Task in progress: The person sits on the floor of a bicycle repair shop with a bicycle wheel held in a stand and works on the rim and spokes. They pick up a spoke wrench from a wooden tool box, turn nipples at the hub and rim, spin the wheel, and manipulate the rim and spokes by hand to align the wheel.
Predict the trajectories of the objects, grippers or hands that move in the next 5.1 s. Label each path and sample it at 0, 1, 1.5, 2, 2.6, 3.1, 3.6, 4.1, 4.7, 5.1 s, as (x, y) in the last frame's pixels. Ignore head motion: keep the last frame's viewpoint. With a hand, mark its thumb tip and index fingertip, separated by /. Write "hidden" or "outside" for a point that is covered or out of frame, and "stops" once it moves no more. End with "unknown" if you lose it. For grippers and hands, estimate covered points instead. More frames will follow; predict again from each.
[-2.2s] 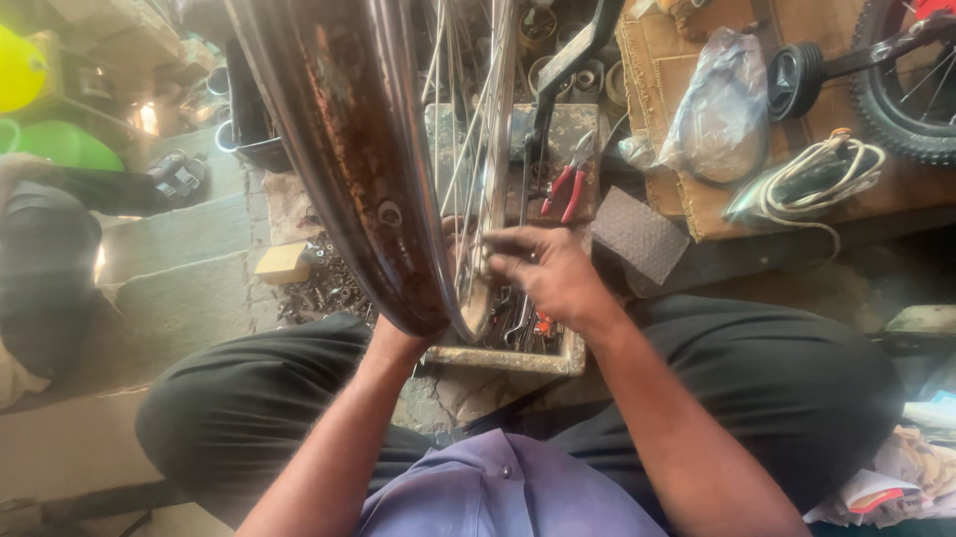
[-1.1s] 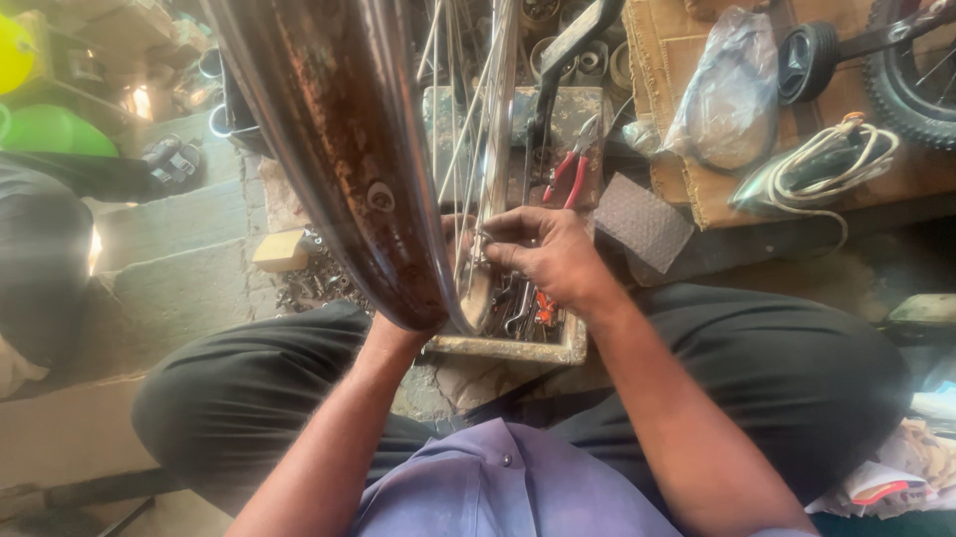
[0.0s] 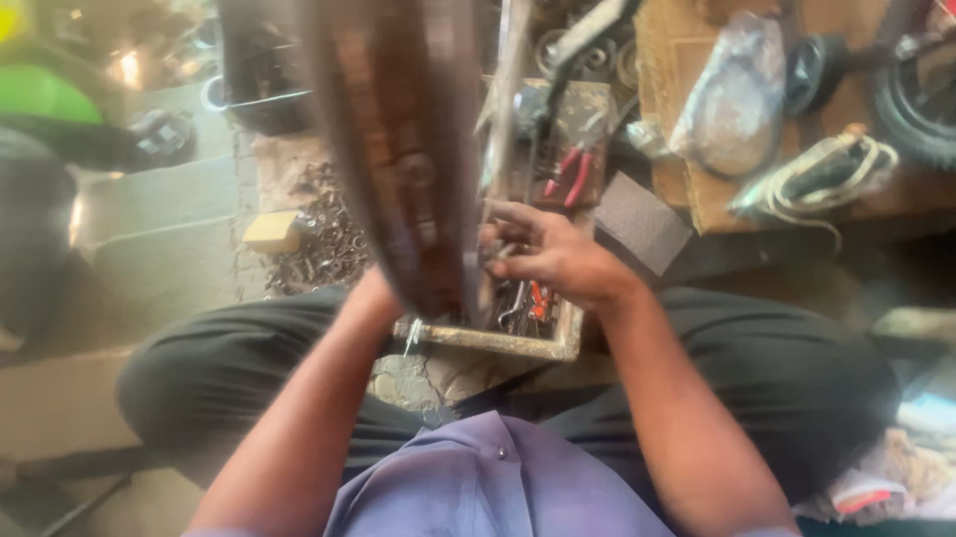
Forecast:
rusty spoked bicycle wheel: (411, 149) (389, 125) (402, 122) (443, 46) (479, 29) (541, 25) (495, 44) (473, 78) (343, 81) (332, 78)
small round metal spoke wrench: (490, 251) (476, 270) (478, 267) hidden hidden hidden hidden hidden (525, 211) (512, 207)
left hand: (482, 250)/(489, 228) (442, 260)/(465, 244) (466, 282)/(491, 256) (440, 265)/(485, 239) (440, 244)/(476, 251) (488, 254)/(487, 235) (417, 243)/(465, 250) (462, 252)/(455, 234) (463, 191)/(461, 141) (438, 150)/(437, 127)
right hand: (493, 260)/(483, 211) (502, 300)/(461, 263) (496, 282)/(478, 255) (506, 284)/(495, 278) (493, 258)/(481, 245) (490, 250)/(488, 221) (515, 229)/(500, 232) (479, 240)/(470, 228) (491, 214)/(490, 211) (480, 202)/(491, 180)

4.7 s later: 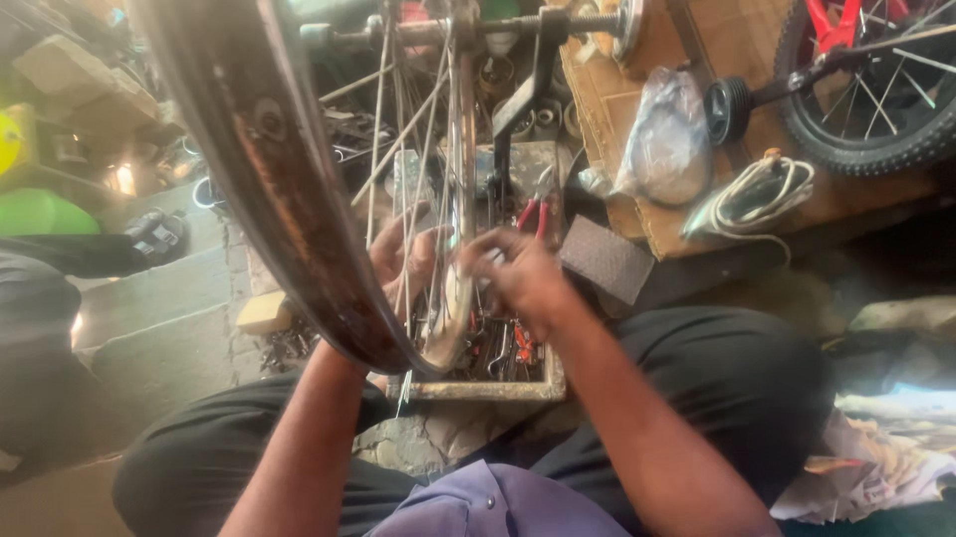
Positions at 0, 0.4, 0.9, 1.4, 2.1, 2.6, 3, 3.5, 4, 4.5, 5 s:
rusty spoked bicycle wheel: (314, 172) (304, 170) (300, 178) (320, 196) (333, 207) (309, 204) (305, 204) (306, 201) (319, 190) (343, 208) (361, 203)
small round metal spoke wrench: (490, 260) (480, 258) (473, 263) (458, 282) (455, 281) (481, 261) (444, 286) (447, 289) (447, 298) (527, 230) hidden
left hand: (427, 250)/(424, 206) (398, 219)/(399, 199) (399, 221)/(422, 208) (447, 289)/(440, 262) (449, 300)/(438, 261) (416, 253)/(427, 234) (423, 268)/(443, 281) (437, 291)/(429, 271) (453, 280)/(426, 279) (163, 96)/(254, 80) (393, 286)/(403, 274)
right hand: (459, 266)/(460, 264) (449, 257)/(459, 236) (470, 259)/(466, 239) (463, 280)/(451, 273) (460, 293)/(445, 268) (489, 257)/(484, 243) (455, 299)/(448, 272) (451, 294)/(448, 280) (451, 309)/(453, 304) (495, 241)/(491, 230) (502, 270)/(505, 265)

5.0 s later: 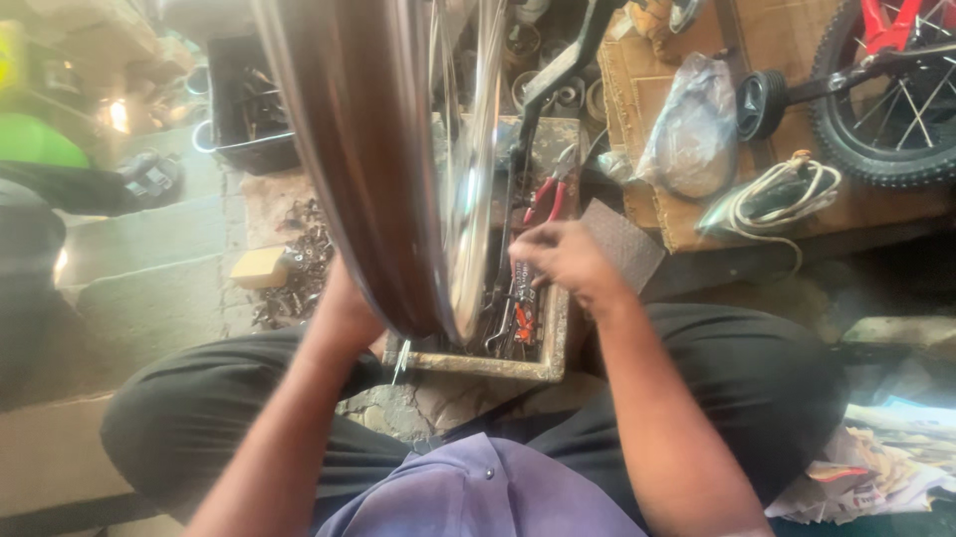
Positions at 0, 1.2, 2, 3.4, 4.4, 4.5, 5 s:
rusty spoked bicycle wheel: (381, 157) (388, 170) (365, 160) (315, 166) (295, 169) (292, 164) (311, 161)
left hand: (407, 249)/(417, 238) (436, 334)/(435, 328) (374, 285)/(362, 277) (469, 251)/(462, 244) (457, 245)/(459, 242) (458, 244)/(465, 248) (471, 264)/(478, 257)
right hand: (515, 245)/(517, 241) (492, 252)/(514, 257) (491, 252)/(512, 256) (484, 270)/(472, 251) (474, 265)/(469, 246) (474, 266)/(470, 248) (481, 269)/(467, 258)

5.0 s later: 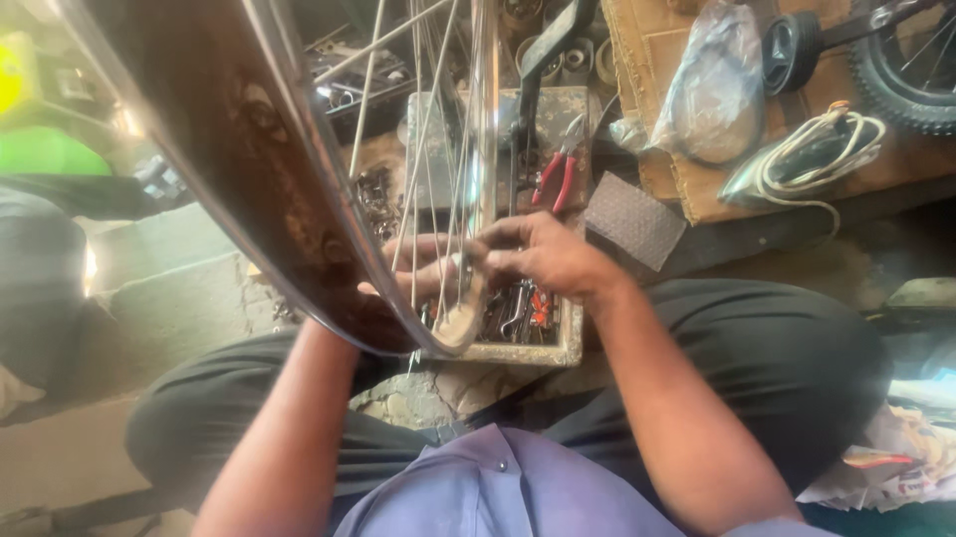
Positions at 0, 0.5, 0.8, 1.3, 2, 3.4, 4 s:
rusty spoked bicycle wheel: (291, 164) (308, 148) (380, 133) (408, 124) (493, 85) (391, 118) (365, 125)
small round metal spoke wrench: (463, 263) (478, 267) (480, 247) (484, 218) hidden hidden (469, 281)
left hand: (470, 261)/(479, 251) (411, 274)/(464, 266) (473, 275)/(459, 254) (460, 286)/(452, 264) (471, 238)/(464, 231) (456, 280)/(444, 274) (443, 289)/(464, 263)
right hand: (486, 261)/(471, 249) (497, 270)/(481, 264) (486, 280)/(464, 213) (488, 215)/(485, 191) (508, 223)/(503, 220) (453, 251)/(462, 237) (485, 320)/(457, 280)

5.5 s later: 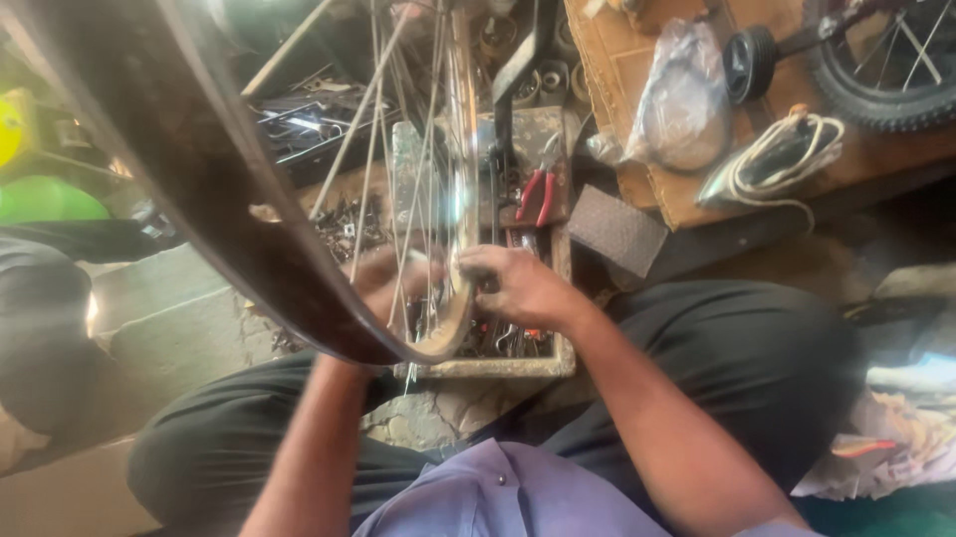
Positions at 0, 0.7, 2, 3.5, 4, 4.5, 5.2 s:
rusty spoked bicycle wheel: (269, 172) (257, 166) (410, 182) (351, 208) (347, 199) (326, 195) (391, 168)
small round metal spoke wrench: hidden (433, 296) (505, 250) (499, 251) (498, 239) (469, 250) hidden
left hand: (428, 267)/(429, 242) (429, 302)/(458, 282) (435, 350)/(427, 328) (366, 355)/(358, 335) (310, 269)/(350, 285) (453, 249)/(450, 231) (451, 269)/(445, 251)
right hand: (479, 301)/(460, 261) (479, 299)/(459, 260) (498, 243)/(506, 248) (493, 240)/(505, 249) (497, 237)/(501, 237) (466, 242)/(458, 227) (468, 243)/(471, 216)

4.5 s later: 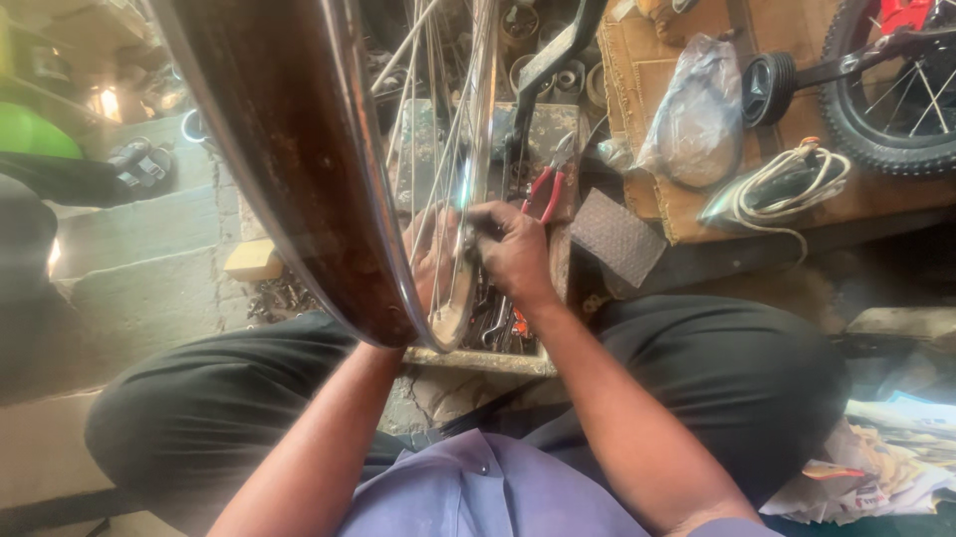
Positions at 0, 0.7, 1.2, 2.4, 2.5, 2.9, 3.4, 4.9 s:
rusty spoked bicycle wheel: (329, 164) (399, 144) (464, 111) (321, 140) (329, 133) (288, 130) (278, 135) (274, 140)
small round metal spoke wrench: (469, 239) hidden hidden hidden hidden (440, 265) (440, 267) hidden
left hand: (452, 236)/(452, 217) (447, 257)/(443, 237) (466, 243)/(470, 228) (463, 276)/(446, 260) (463, 263)/(449, 235) (444, 273)/(439, 243) (456, 279)/(438, 248) (476, 241)/(468, 223)
right hand: (467, 231)/(460, 214) (469, 232)/(475, 204) (492, 240)/(489, 234) (464, 214)/(470, 197) (470, 204)/(475, 178) (473, 221)/(467, 177) (475, 210)/(463, 187) (484, 211)/(462, 186)

